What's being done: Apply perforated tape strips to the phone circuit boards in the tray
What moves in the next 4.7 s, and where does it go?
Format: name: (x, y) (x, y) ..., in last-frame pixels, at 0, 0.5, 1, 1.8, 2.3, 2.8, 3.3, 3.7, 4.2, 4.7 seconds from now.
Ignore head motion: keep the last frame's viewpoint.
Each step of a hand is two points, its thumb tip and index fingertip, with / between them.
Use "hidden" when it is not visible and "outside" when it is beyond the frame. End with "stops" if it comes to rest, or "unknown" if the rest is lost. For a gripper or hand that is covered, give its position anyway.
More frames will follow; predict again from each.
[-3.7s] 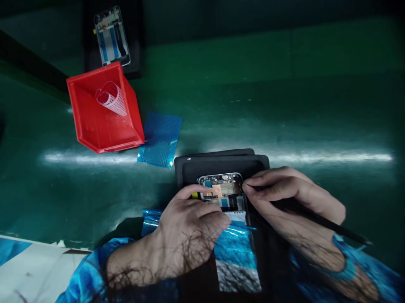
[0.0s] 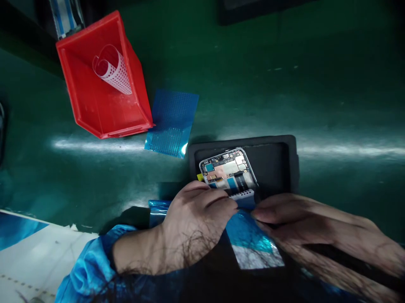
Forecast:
black tweezers: (332, 253) (329, 249) (323, 245) (321, 250) (335, 186) (330, 189) (335, 190) (337, 235) (332, 228) (330, 227)
left hand: (232, 213)/(240, 209) (233, 213)/(239, 209) (232, 211)/(238, 206) (232, 210)/(238, 207) (230, 211)/(237, 211) (229, 211)/(236, 210) (229, 213)/(236, 213) (229, 214)/(239, 216) (229, 213)/(237, 216) (228, 211)/(234, 216)
right hand: (321, 255)/(310, 256) (292, 241)/(284, 243) (286, 236)/(278, 239) (290, 236)/(284, 244) (270, 178)/(287, 182) (268, 180)/(282, 182) (275, 188)/(296, 188) (301, 224)/(318, 232) (297, 227)/(294, 233) (295, 228)/(295, 235)

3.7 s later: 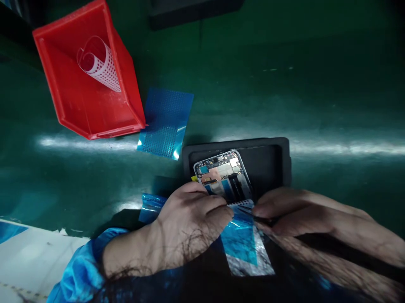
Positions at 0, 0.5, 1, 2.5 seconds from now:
black tweezers: (329, 244) (324, 236) (322, 235) (312, 171)
left hand: (223, 218)/(232, 220) (223, 217)/(231, 219) (222, 215)/(228, 220) (217, 219)/(218, 224)
right hand: (294, 232)/(310, 239) (290, 234)/(287, 240) (287, 235)/(287, 242) (247, 168)/(259, 168)

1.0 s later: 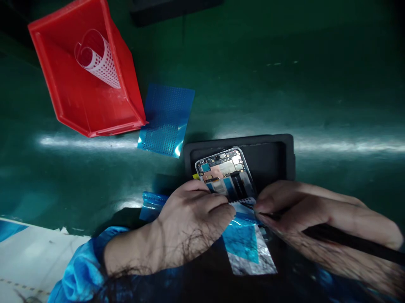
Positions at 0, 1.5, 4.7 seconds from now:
black tweezers: (329, 233) (320, 167) hidden
perforated tape sheet with blue film: (243, 237) (238, 239) outside
left hand: (224, 213)/(230, 218) (218, 218)/(220, 222) outside/(222, 294)
right hand: (293, 234)/(292, 241) (250, 165)/(263, 165) unknown

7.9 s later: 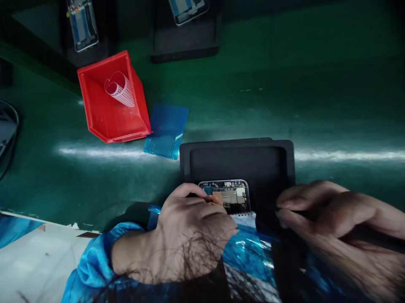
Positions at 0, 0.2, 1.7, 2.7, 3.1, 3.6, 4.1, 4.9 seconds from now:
black tweezers: (358, 234) (351, 232) (339, 267) (339, 249) (339, 242) (354, 267) (348, 266) (340, 269)
perforated tape sheet with blue film: hidden (248, 255) (244, 258) (245, 258) (248, 265) (253, 262) (256, 260) (256, 258)
right hand: (289, 226)/(330, 239) (286, 230)/(317, 240) (276, 258)/(294, 270) unknown

